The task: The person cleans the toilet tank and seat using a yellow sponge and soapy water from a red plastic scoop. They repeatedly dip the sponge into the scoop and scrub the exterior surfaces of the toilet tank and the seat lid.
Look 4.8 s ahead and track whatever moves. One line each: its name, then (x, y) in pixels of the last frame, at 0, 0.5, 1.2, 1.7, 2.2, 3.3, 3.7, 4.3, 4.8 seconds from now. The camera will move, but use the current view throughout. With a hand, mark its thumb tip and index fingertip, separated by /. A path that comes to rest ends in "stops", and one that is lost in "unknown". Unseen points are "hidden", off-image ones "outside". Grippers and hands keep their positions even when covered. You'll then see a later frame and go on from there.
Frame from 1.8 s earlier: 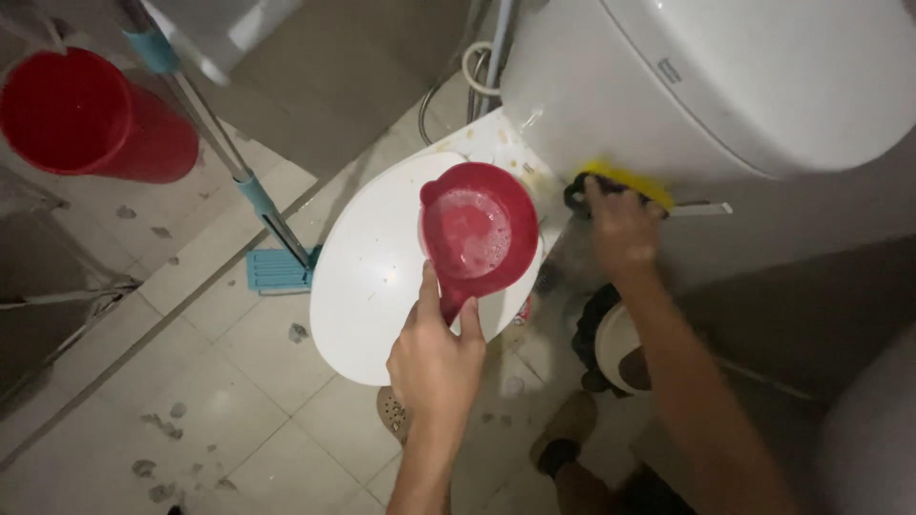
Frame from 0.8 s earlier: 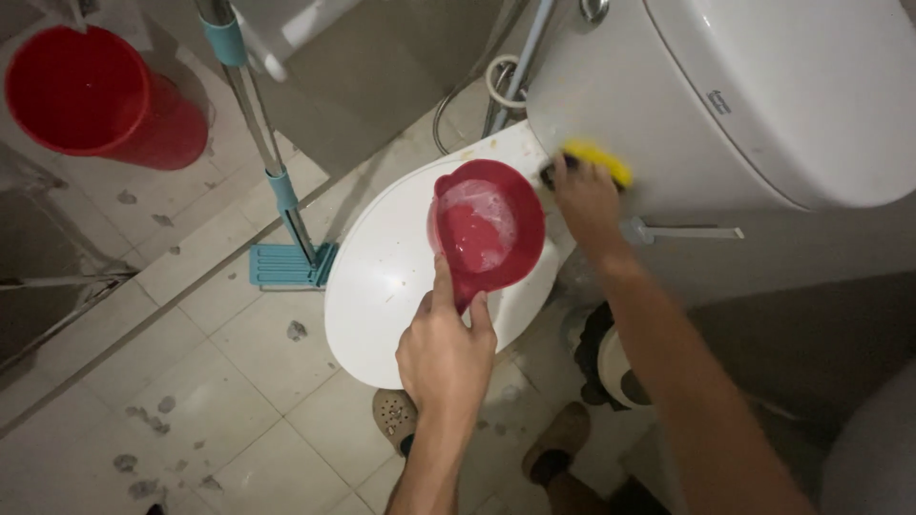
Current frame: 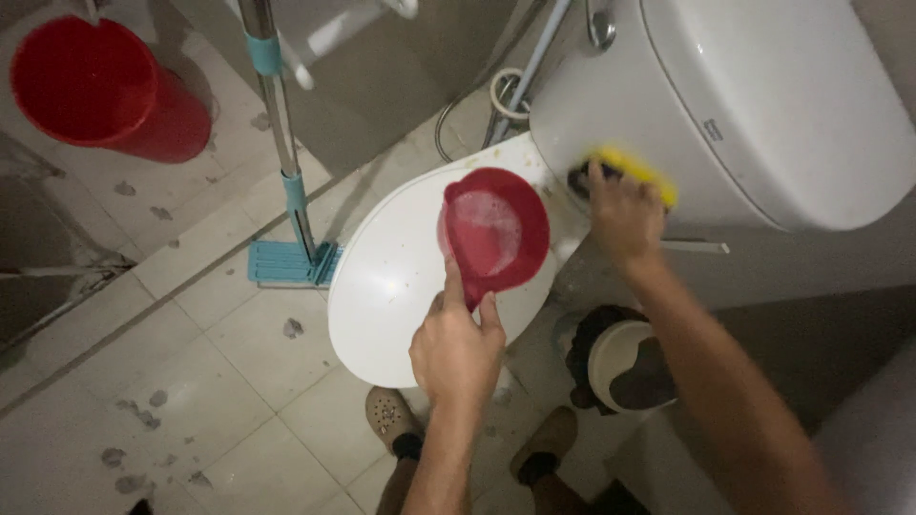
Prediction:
red plastic scoop: (494, 232) (498, 237) (494, 227) (495, 227) (498, 227) (516, 224) (542, 206) (522, 147) (484, 125)
yellow scrub brush with black handle: (624, 176) (613, 197) (633, 94) (638, 85) (672, 62) (557, 226) (543, 233) (622, 96) (640, 82)
left hand: (484, 301)/(446, 262) (492, 302)/(449, 263) (487, 295)/(449, 262) (491, 296)/(449, 256) (494, 295)/(451, 256) (504, 314)/(495, 262) (526, 296)/(519, 243) (502, 218)/(476, 172) (466, 187)/(451, 146)
right hand: (605, 191)/(600, 162) (587, 201)/(584, 182) (619, 121)/(611, 72) (624, 109)/(614, 69) (660, 95)/(646, 49) (524, 255)/(531, 233) (528, 256)/(533, 225) (598, 116)/(594, 80) (619, 109)/(612, 67)

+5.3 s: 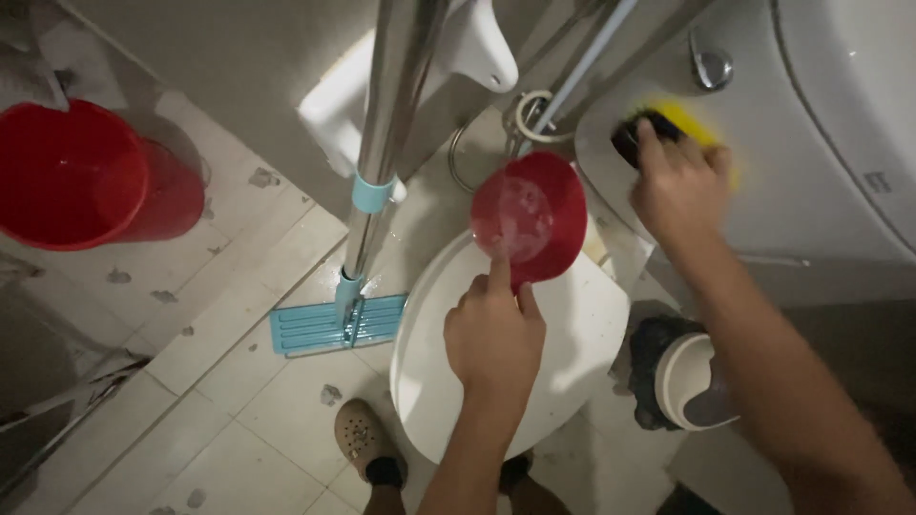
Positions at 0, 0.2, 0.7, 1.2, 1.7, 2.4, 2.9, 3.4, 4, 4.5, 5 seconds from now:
red plastic scoop: (528, 219) (527, 213) (527, 220) (517, 224) (529, 234) (546, 248) (550, 254) (548, 262) (568, 279) (589, 288) (629, 281)
yellow scrub brush with black handle: (673, 139) (622, 158) (616, 107) (657, 167) (682, 179) (700, 195) (683, 143) (714, 226) (579, 268) (579, 281) (721, 217)
left hand: (523, 288)/(497, 246) (518, 287)/(492, 243) (521, 289)/(491, 245) (513, 291)/(486, 251) (523, 300)/(496, 260) (539, 314)/(512, 274) (545, 323)/(512, 280) (544, 330)/(510, 285) (564, 350)/(547, 305) (585, 367)/(570, 319) (607, 353)/(577, 306)
right hand: (655, 170)/(645, 125) (600, 179)/(589, 149) (600, 126)/(594, 91) (636, 199)/(628, 166) (666, 218)/(657, 178) (686, 236)/(673, 201) (667, 177)/(655, 139) (702, 251)/(690, 228) (590, 291)/(577, 247) (591, 315)/(592, 282) (690, 235)/(696, 212)

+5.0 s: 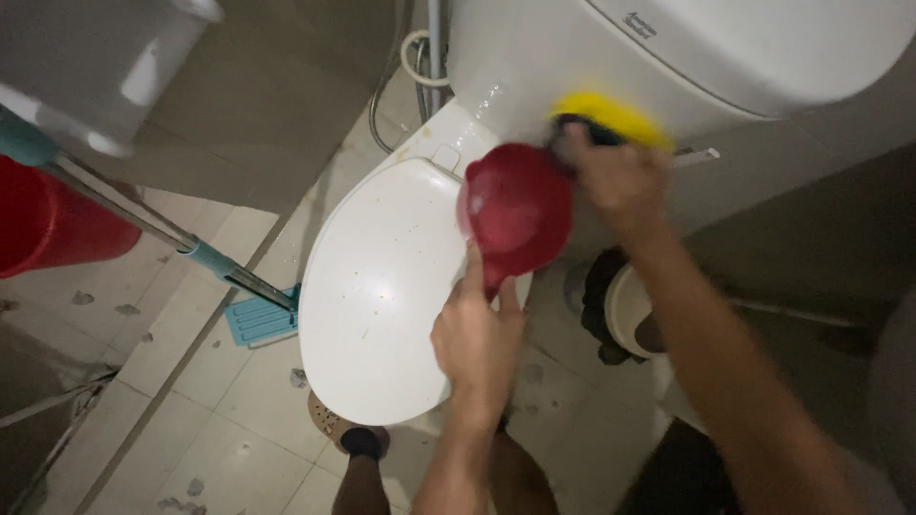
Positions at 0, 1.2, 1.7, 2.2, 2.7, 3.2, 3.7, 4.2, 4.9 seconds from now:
red plastic scoop: (515, 210) (390, 238) (372, 231) (372, 222) (371, 223) (360, 223) (368, 220) (412, 223) (420, 229)
yellow scrub brush with black handle: (607, 129) (471, 111) (481, 111) (517, 122) (510, 134) (472, 101) (496, 122) (511, 117) (533, 151)
left hand: (506, 283)/(472, 245) (409, 303)/(372, 277) (392, 299)/(360, 269) (394, 292)/(355, 260) (390, 292)/(353, 268) (385, 294)/(346, 268) (389, 288)/(350, 261) (422, 293)/(387, 262) (434, 300)/(394, 267)
right hand: (587, 154)/(578, 129) (467, 132)/(442, 103) (489, 147)/(451, 108) (517, 160)/(488, 124) (518, 154)/(500, 132) (469, 130)/(468, 93) (506, 143)/(487, 108) (516, 138)/(490, 115) (540, 186)/(500, 158)

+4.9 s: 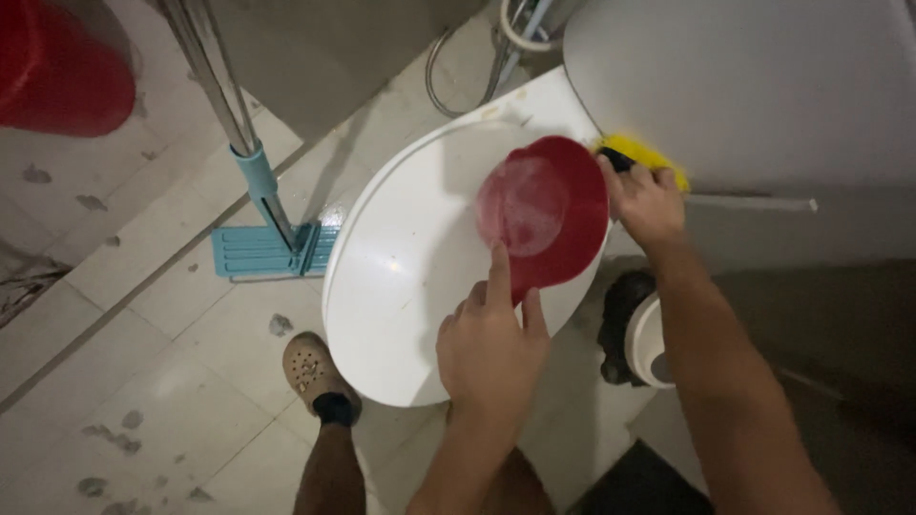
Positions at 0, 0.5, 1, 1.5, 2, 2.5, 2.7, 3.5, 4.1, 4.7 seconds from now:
red plastic scoop: (542, 215) (557, 215) (562, 221) (580, 233) (611, 240) (611, 253) (597, 258) (552, 256) (412, 257) (389, 253)
yellow scrub brush with black handle: (638, 163) (669, 213) (653, 208) (719, 196) (694, 225) (681, 225) (695, 192) (615, 236) (469, 189) (453, 228)
left hand: (531, 296)/(497, 247) (541, 293)/(510, 247) (546, 297)/(515, 249) (561, 311)/(526, 259) (585, 311)/(555, 257) (583, 321)/(554, 272) (569, 327)/(545, 278) (534, 333)/(496, 285) (400, 344)/(350, 291) (371, 342)/(322, 291)
right hand: (629, 202)/(602, 159) (662, 236)/(637, 204) (643, 230)/(624, 196) (703, 198)/(707, 202) (689, 247)/(669, 217) (699, 257)/(695, 216) (686, 221)/(714, 183) (603, 262)/(616, 226) (473, 205)/(482, 175) (427, 242)/(443, 199)

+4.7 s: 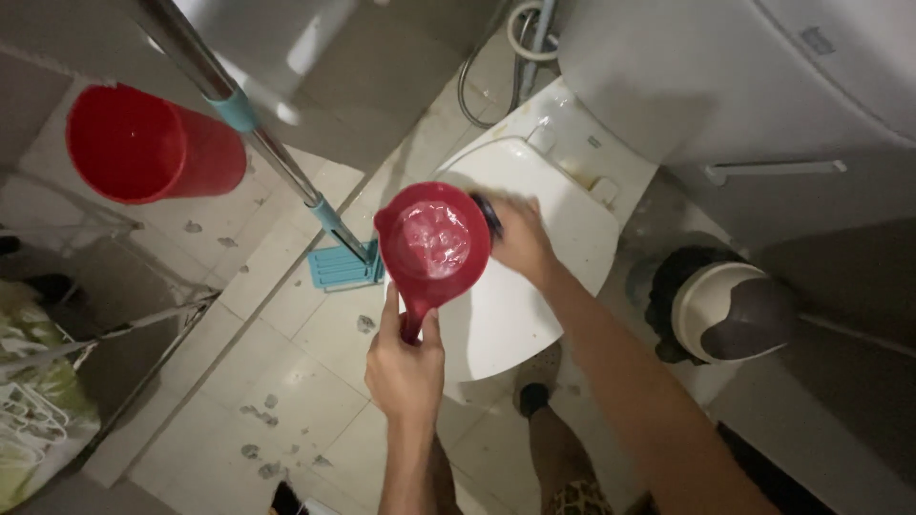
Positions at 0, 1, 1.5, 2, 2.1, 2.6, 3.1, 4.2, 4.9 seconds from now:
red plastic scoop: (434, 246) (445, 239) (541, 200) (587, 156) (598, 152) (605, 147) (560, 169) (540, 176) (526, 183)
yellow scrub brush with black handle: (487, 216) (485, 196) (622, 184) (607, 191) (609, 186) (605, 180) (602, 174) (591, 129) (613, 154)
left hand: (433, 314)/(392, 283) (445, 307)/(402, 274) (530, 270)/(507, 231) (574, 233)/(565, 200) (583, 229)/(579, 193) (590, 228)/(585, 186) (552, 250)/(522, 213) (536, 254)/(506, 217) (525, 257)/(491, 222)
right hand: (469, 232)/(473, 195) (477, 205)/(474, 173) (621, 197)/(628, 169) (602, 193)/(595, 179) (596, 188)/(594, 177) (592, 187)/(597, 177) (605, 181)/(594, 167) (598, 151)/(601, 112) (610, 170)/(613, 152)

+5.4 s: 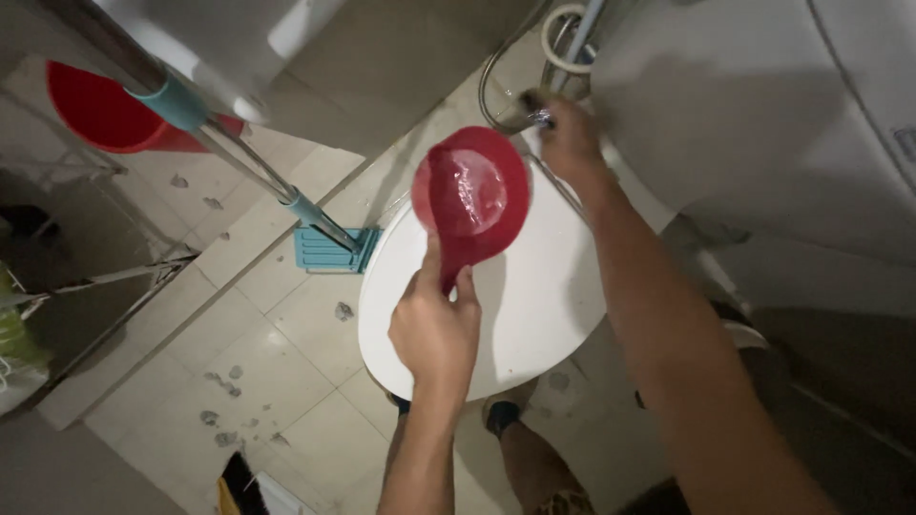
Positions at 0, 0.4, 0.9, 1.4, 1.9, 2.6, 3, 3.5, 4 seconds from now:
red plastic scoop: (472, 195) (417, 204) (372, 204) (418, 193) (485, 200) (505, 213) (511, 216) (524, 217) (575, 229)
yellow scrub brush with black handle: (538, 109) (531, 134) (517, 134) (541, 106) (579, 155) (586, 159) (582, 213) (587, 203) (627, 240)
left hand: (462, 273)/(435, 232) (416, 282)/(381, 237) (379, 281)/(342, 249) (414, 272)/(382, 232) (469, 272)/(444, 228) (487, 287)/(459, 247) (496, 287)/(464, 245) (509, 288)/(478, 246) (549, 300)/(540, 256)
right hand: (543, 131)/(533, 92) (532, 144)/(536, 127) (517, 144)/(520, 131) (550, 125)/(566, 91) (579, 171)/(589, 153) (592, 175)/(595, 150) (596, 221)/(588, 194) (600, 206)/(586, 186) (624, 243)/(628, 236)

